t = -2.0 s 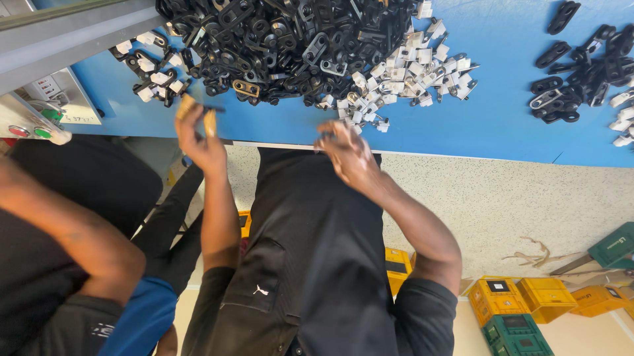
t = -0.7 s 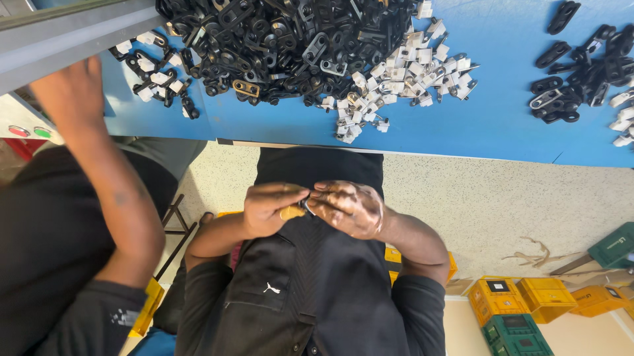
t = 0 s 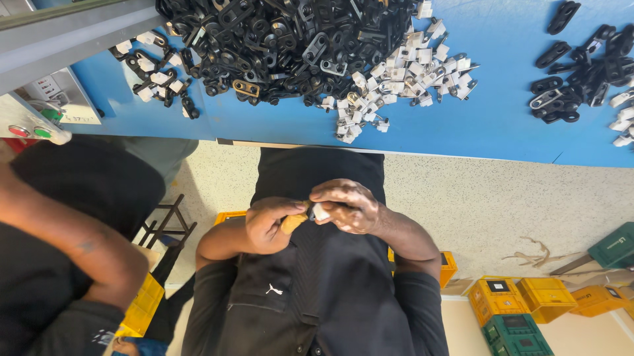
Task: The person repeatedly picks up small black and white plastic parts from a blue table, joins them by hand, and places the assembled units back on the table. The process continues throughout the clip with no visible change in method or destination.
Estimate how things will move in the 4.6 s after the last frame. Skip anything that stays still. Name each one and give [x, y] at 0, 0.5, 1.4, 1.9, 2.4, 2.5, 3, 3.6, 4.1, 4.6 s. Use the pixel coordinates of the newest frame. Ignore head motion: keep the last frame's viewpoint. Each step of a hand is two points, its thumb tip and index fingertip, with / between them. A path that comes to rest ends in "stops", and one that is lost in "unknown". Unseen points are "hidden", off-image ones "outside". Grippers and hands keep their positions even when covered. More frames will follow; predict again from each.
black oval plastic link: [310, 212] [311, 210] [298, 211] [290, 199] [161, 91] [139, 84] stops
small white plastic block: [321, 212] [315, 215] [306, 222] [297, 209] [171, 93] [134, 89] [131, 80] stops
black oval plastic link: hidden hidden hidden hidden hidden hidden [278, 113] [295, 181] [294, 187] [292, 200]
small white plastic block: [382, 126] [382, 126] [382, 126] [382, 126] [382, 126] [386, 123] [356, 145] [306, 180] [304, 190] [301, 203]
left hand: [303, 214]/[299, 199] [307, 223]/[288, 210] [290, 221]/[283, 200] [283, 207]/[272, 198] [163, 107]/[153, 103] [164, 102]/[154, 95] [277, 117]/[269, 106] [289, 181]/[292, 170] [290, 194]/[294, 181] [292, 207]/[289, 196]
right hand: [315, 211]/[330, 204] [315, 214]/[327, 214] [306, 209]/[320, 214] [289, 208]/[301, 200] [379, 129]/[400, 121] [385, 126]/[396, 120] [354, 195]/[347, 184] [305, 182]/[308, 173] [305, 203]/[303, 198] [306, 201]/[326, 209]

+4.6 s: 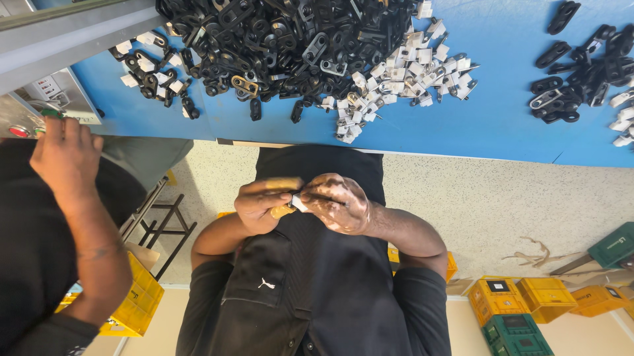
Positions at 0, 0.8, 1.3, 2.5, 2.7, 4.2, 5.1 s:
small white plastic block: [299, 204] [296, 213] [301, 201] [305, 222] [304, 220] hidden hidden
black oval plastic link: [256, 109] [256, 109] [256, 109] [256, 109] [256, 109] [297, 176] [297, 186]
small white plastic block: hidden hidden hidden hidden hidden [321, 191] [299, 198]
left hand: [291, 208]/[289, 196] [289, 214]/[285, 214] [290, 206]/[279, 186] [294, 224]/[285, 206] [295, 218]/[282, 213] [291, 183]/[294, 164] [288, 195]/[283, 176]
right hand: [305, 201]/[325, 210] [298, 207]/[311, 213] [302, 210]/[307, 186] [301, 221]/[315, 215] [297, 226]/[311, 212] [321, 194]/[327, 179] [297, 197]/[320, 202]

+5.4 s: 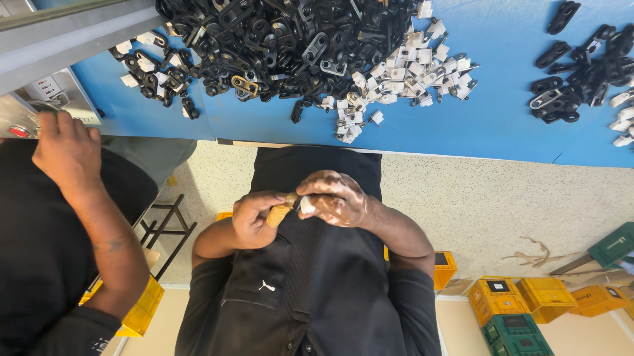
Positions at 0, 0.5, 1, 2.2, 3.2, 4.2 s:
small white plastic block: [376, 118] [376, 118] [376, 118] [377, 116] [297, 198] [302, 207]
left hand: [287, 208]/[280, 190] [295, 222]/[281, 204] [286, 213]/[277, 206] [203, 106]/[195, 100] [288, 197]/[296, 187] [293, 204]/[286, 181]
right hand: [304, 215]/[311, 190] [316, 214]/[316, 209] [302, 210]/[305, 196] [378, 122]/[384, 110] [300, 201]/[305, 200] [305, 205]/[314, 206]

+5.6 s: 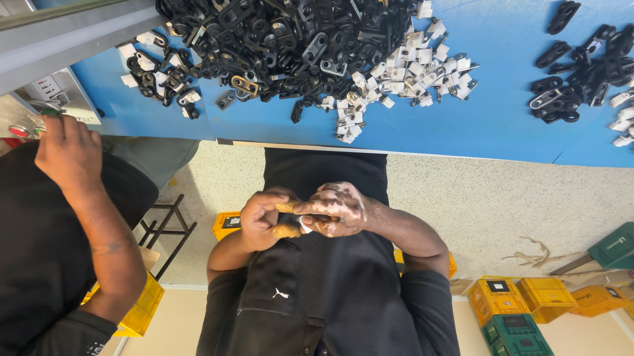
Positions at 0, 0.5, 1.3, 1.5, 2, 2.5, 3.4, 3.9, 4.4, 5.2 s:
black oval plastic link: [298, 217] [289, 219] [189, 111] [193, 105] stops
small white plastic block: [305, 224] [296, 227] [201, 116] [201, 100] stops
black oval plastic link: [226, 100] [226, 100] [226, 100] [226, 100] [223, 100] [251, 129] [268, 164] [275, 198] [294, 201] [288, 207]
small white plastic block: [387, 102] [387, 102] [387, 102] [386, 102] [359, 163] [311, 172] [294, 159] [288, 198] [300, 202] [295, 209]
left hand: [294, 231]/[283, 200] [282, 232]/[280, 198] [208, 121]/[199, 119] [203, 109]/[188, 102] [229, 111]/[223, 100] [246, 139]/[237, 141] [259, 173]/[250, 158] [269, 192]/[282, 183] [292, 201]/[290, 190] [287, 222]/[292, 200]
right hand: [304, 216]/[316, 216] [294, 221]/[307, 222] [366, 117]/[368, 113] [383, 104]/[394, 101] [358, 163]/[359, 161] [310, 180]/[313, 169] [294, 165]/[295, 153] [290, 200]/[295, 194] [303, 199]/[311, 197] [307, 224]/[302, 217]

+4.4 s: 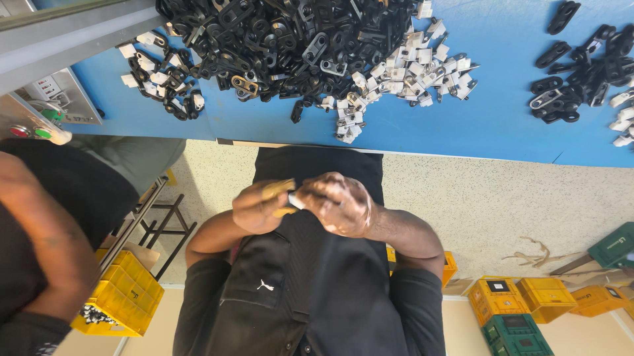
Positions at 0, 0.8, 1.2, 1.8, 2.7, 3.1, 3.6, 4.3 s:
black oval plastic link: [290, 201] [284, 207] [280, 210] [295, 201] [283, 214] [294, 218] [162, 102] hidden
small white plastic block: [296, 202] [290, 209] [287, 213] [303, 208] [292, 223] [299, 228] [174, 101] hidden
left hand: [290, 201]/[287, 190] [285, 222]/[289, 200] [281, 214]/[278, 202] [288, 220]/[277, 194] [276, 220]/[269, 207] [285, 225]/[282, 211] [163, 118]/[158, 116] [267, 127]/[264, 116]
right hand: [301, 199]/[308, 198] [304, 224]/[299, 217] [289, 199]/[296, 204] [301, 204]/[306, 200] [287, 218]/[298, 216] [292, 226]/[308, 225] [337, 160]/[344, 146] [362, 110]/[359, 110]

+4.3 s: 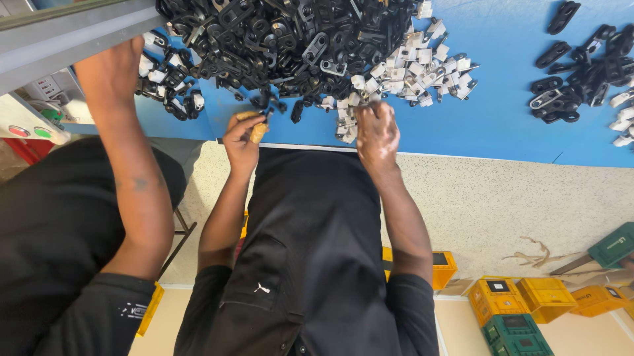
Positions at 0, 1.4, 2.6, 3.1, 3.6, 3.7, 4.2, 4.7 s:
black oval plastic link: [263, 115] [284, 200] [304, 196] [304, 204] [302, 211] [301, 211] [299, 206] [297, 212]
small white plastic block: hidden [296, 195] [311, 206] [313, 209] [308, 212] [307, 213] [304, 218] [301, 223]
left hand: [266, 128]/[263, 117] [278, 194]/[294, 188] [299, 208]/[294, 188] [301, 219]/[296, 191] [294, 224]/[283, 213] [292, 230]/[283, 212] [295, 226]/[285, 213] [295, 222]/[282, 207]
right hand: [361, 111]/[359, 111] [294, 209]/[294, 208] [305, 205]/[313, 200] [309, 221]/[320, 205] [305, 228]/[311, 209] [303, 229]/[309, 212] [304, 217]/[319, 218] [296, 217]/[317, 217]

